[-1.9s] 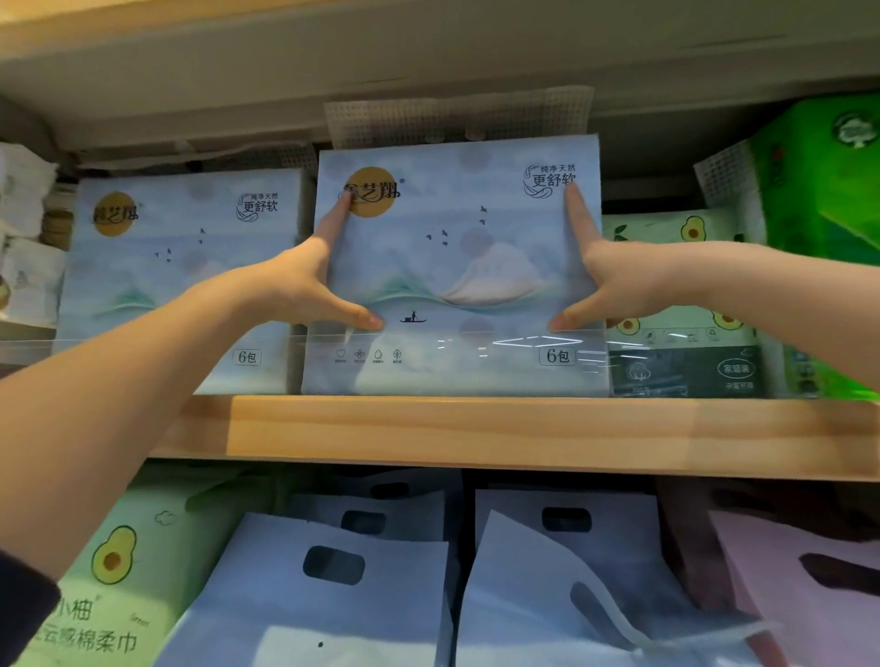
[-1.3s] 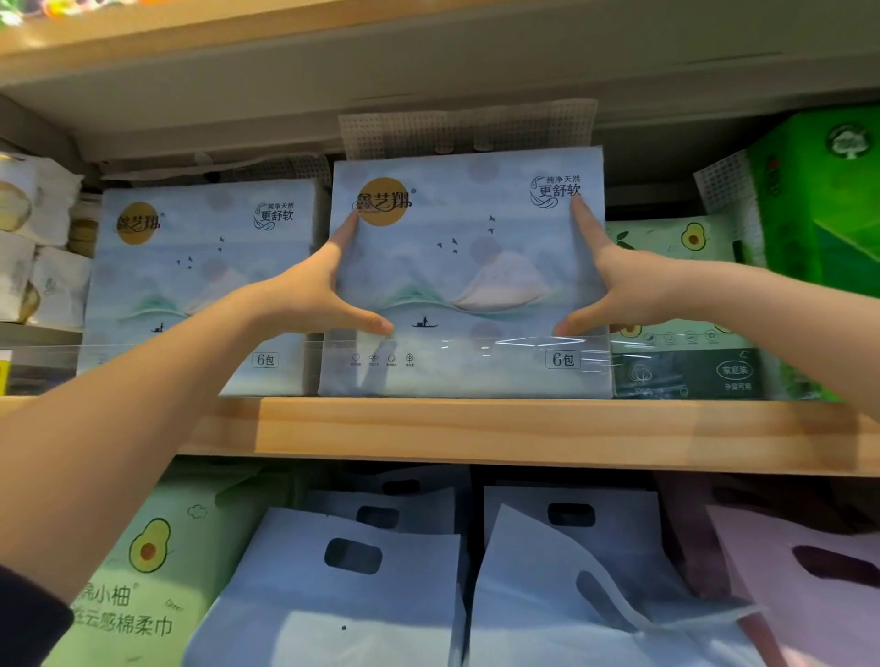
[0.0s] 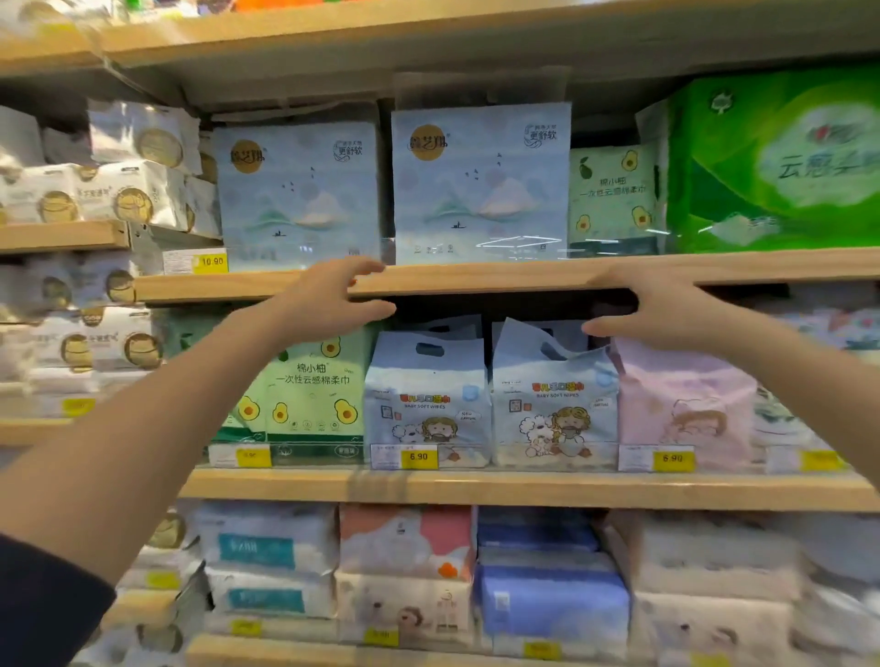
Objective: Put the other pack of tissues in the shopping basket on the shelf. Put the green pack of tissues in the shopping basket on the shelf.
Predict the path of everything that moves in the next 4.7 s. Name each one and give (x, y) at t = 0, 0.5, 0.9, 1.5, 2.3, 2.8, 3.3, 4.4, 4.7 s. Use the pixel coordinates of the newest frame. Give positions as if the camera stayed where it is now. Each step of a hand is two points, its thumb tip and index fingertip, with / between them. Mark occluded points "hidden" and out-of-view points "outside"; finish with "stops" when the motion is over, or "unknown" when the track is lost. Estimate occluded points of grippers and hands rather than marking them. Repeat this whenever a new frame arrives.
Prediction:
left hand: (396, 300)/(389, 258) (387, 613)/(379, 519) outside outside outside outside outside outside outside
right hand: (580, 322)/(582, 276) (657, 620)/(637, 504) outside outside outside outside outside outside outside

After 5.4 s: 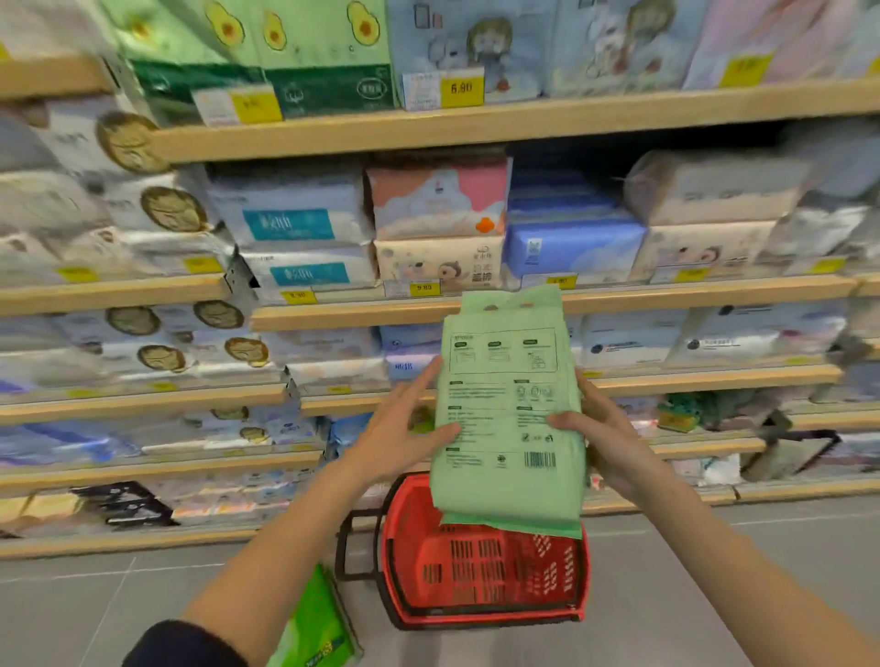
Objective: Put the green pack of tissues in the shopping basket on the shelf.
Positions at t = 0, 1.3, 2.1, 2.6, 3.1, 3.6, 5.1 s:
light green avocado-print tissue pack: (509, 415) (711, 89) outside outside outside hidden outside
left hand: (464, 425)/(442, 353) (626, 285)/(676, 101) outside outside outside unknown
right hand: (547, 429)/(550, 365) (596, 252)/(715, 84) outside outside outside unknown

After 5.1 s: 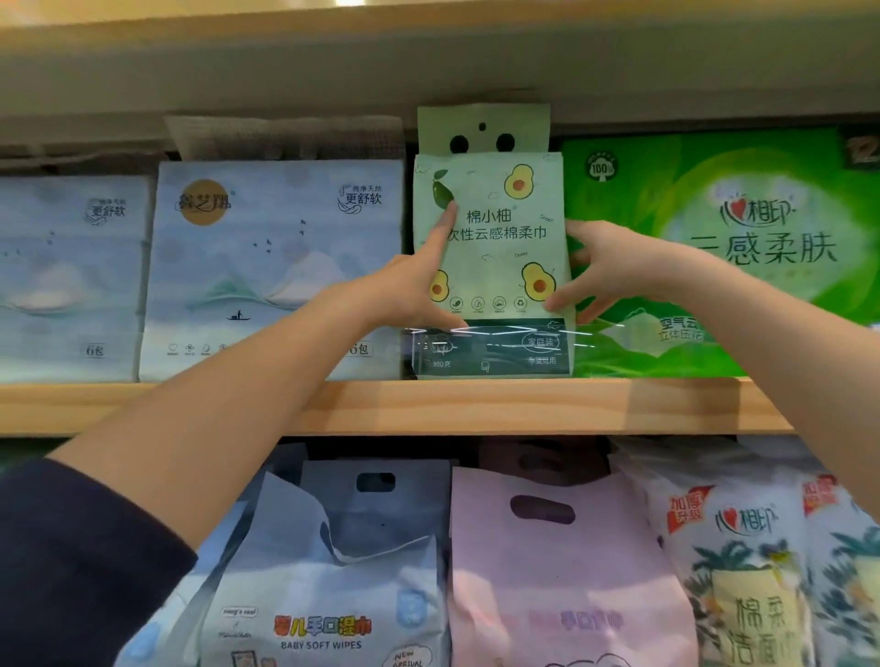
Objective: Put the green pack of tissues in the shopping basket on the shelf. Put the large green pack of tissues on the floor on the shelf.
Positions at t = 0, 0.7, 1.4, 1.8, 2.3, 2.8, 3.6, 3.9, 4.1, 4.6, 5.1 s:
light green avocado-print tissue pack: (491, 259) (489, 258) (484, 240) stops
left hand: (468, 327)/(451, 199) (457, 308)/(449, 203) (365, 307)/(373, 268) outside/(25, 460) unknown
right hand: (548, 314)/(530, 245) (546, 297)/(546, 217) (511, 293)/(529, 252) (270, 552)/(324, 440) unknown

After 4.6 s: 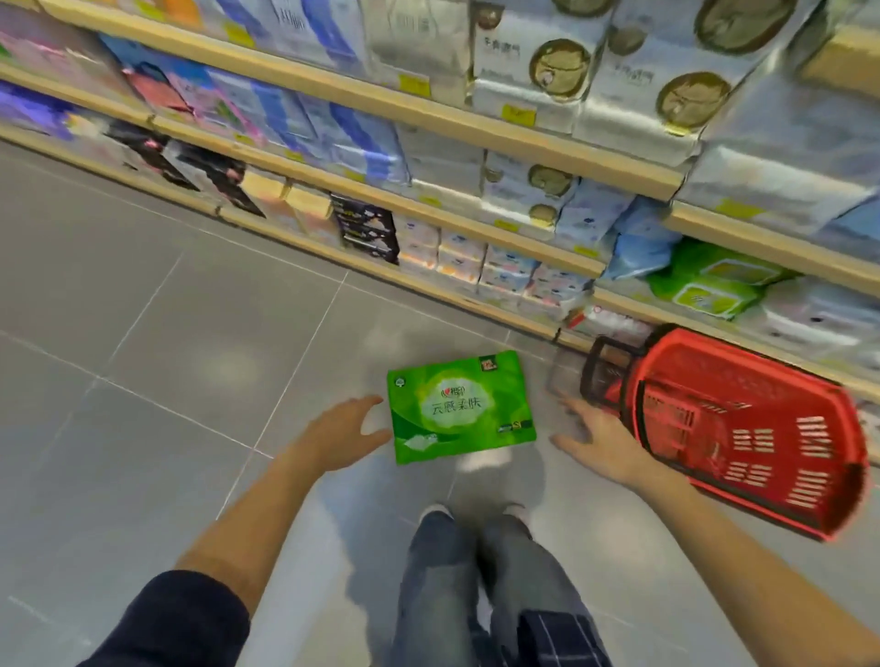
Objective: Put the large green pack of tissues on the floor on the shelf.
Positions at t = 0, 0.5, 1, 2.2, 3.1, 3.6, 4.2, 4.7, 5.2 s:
large bright green tissue pack: (461, 406) (461, 406) (461, 406) (460, 270) hidden hidden hidden hidden hidden
left hand: (390, 431)/(380, 395) (416, 430)/(401, 401) (426, 429)/(404, 395) (366, 309)/(338, 211) unknown
right hand: (551, 440)/(556, 407) (505, 417)/(514, 387) (497, 422)/(509, 378) (546, 332)/(607, 232) unknown

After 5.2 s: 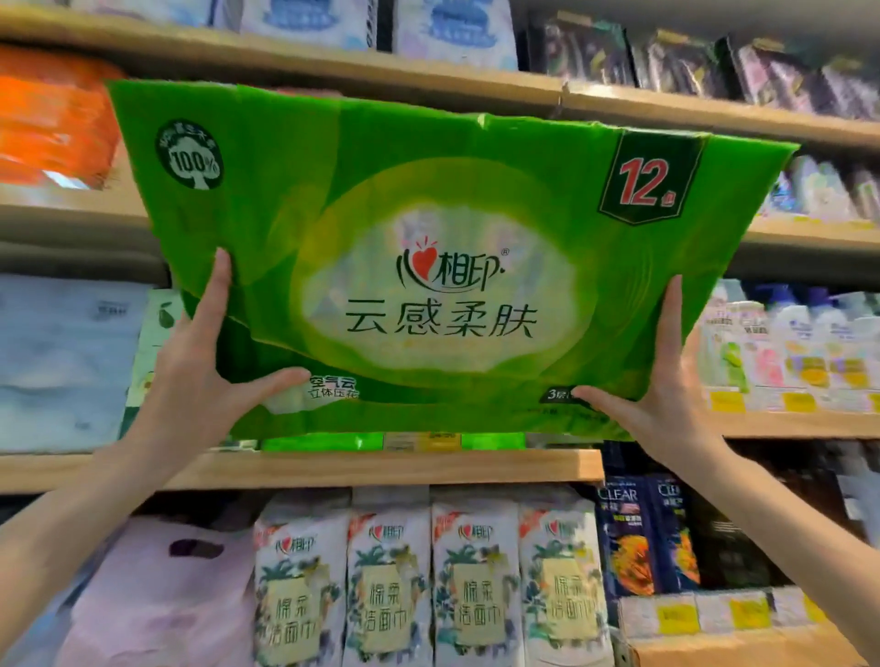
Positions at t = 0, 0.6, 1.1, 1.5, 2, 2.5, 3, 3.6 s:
large bright green tissue pack: (440, 282) (424, 308) (420, 345) (422, 341) (423, 341) (426, 344) (421, 354) (415, 349)
left hand: (307, 380)/(223, 241) (322, 368)/(269, 273) (321, 398)/(280, 303) (330, 357)/(272, 294) (378, 293)/(340, 213) (367, 299)/(342, 231) (358, 318)/(336, 266) (287, 375)/(286, 327)
right hand: (565, 383)/(677, 267) (515, 383)/(577, 299) (510, 401)/(547, 324) (453, 324)/(499, 246) (449, 315)/(492, 246) (446, 319)/(479, 258) (447, 335)/(471, 281) (449, 395)/(459, 346)

